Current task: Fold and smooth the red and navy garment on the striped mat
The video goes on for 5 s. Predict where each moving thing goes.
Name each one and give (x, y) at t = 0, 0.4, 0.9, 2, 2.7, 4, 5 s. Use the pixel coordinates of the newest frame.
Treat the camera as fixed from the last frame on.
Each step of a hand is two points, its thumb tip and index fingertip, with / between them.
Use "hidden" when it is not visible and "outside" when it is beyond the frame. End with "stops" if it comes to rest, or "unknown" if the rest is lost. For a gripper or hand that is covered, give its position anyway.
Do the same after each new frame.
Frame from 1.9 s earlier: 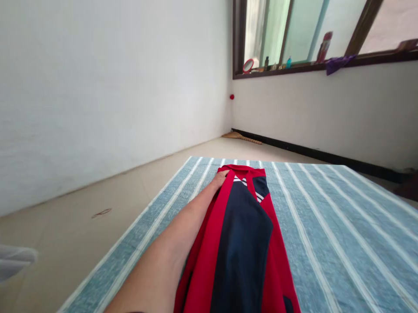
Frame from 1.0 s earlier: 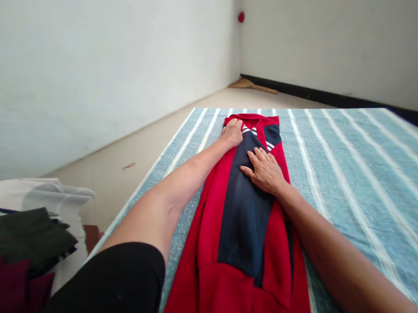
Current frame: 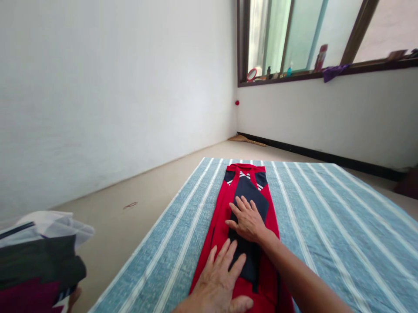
red and navy garment: (240, 230) (246, 239) stops
left hand: (253, 304)/(247, 256) outside/(246, 267) outside/(242, 276) (227, 269)/(232, 254) stops
right hand: (227, 220)/(230, 204) (228, 242)/(230, 223) (238, 274)/(236, 253) (235, 285)/(232, 260) stops

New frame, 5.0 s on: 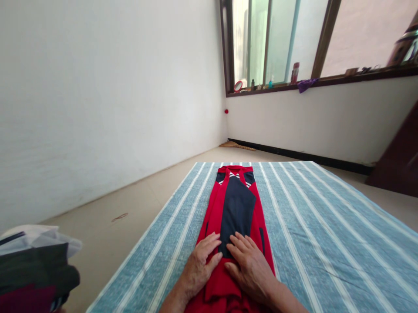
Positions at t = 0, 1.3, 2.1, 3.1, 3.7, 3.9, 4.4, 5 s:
red and navy garment: (236, 227) (236, 227) (236, 227) (236, 227) (236, 227) (236, 227) (236, 227) (233, 203)

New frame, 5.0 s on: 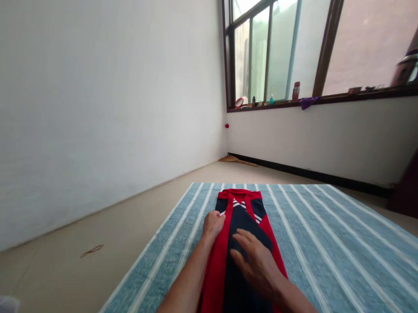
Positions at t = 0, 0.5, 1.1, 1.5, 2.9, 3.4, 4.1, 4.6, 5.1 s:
red and navy garment: (242, 248) (241, 246) (245, 246) (246, 249) (249, 254) (249, 254) (248, 254) (246, 254) (244, 251)
left hand: (224, 216)/(224, 222) (232, 199)/(232, 199) (252, 205)/(253, 201) (254, 207)/(258, 199) (257, 209)/(257, 200) (256, 208)/(256, 200) (256, 204)/(253, 199) (252, 204)/(253, 199) (257, 211)/(254, 201)
right hand: (234, 254)/(230, 240) (230, 216)/(229, 207) (260, 193)/(254, 190) (257, 193)/(256, 193) (257, 193)/(260, 192) (260, 192)/(259, 190) (254, 198)/(251, 199) stops

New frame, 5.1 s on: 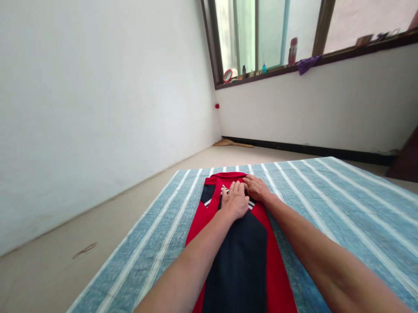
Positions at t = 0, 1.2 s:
red and navy garment: (235, 243) outside
left hand: (247, 198)/(245, 186) outside
right hand: (242, 183)/(242, 184) outside

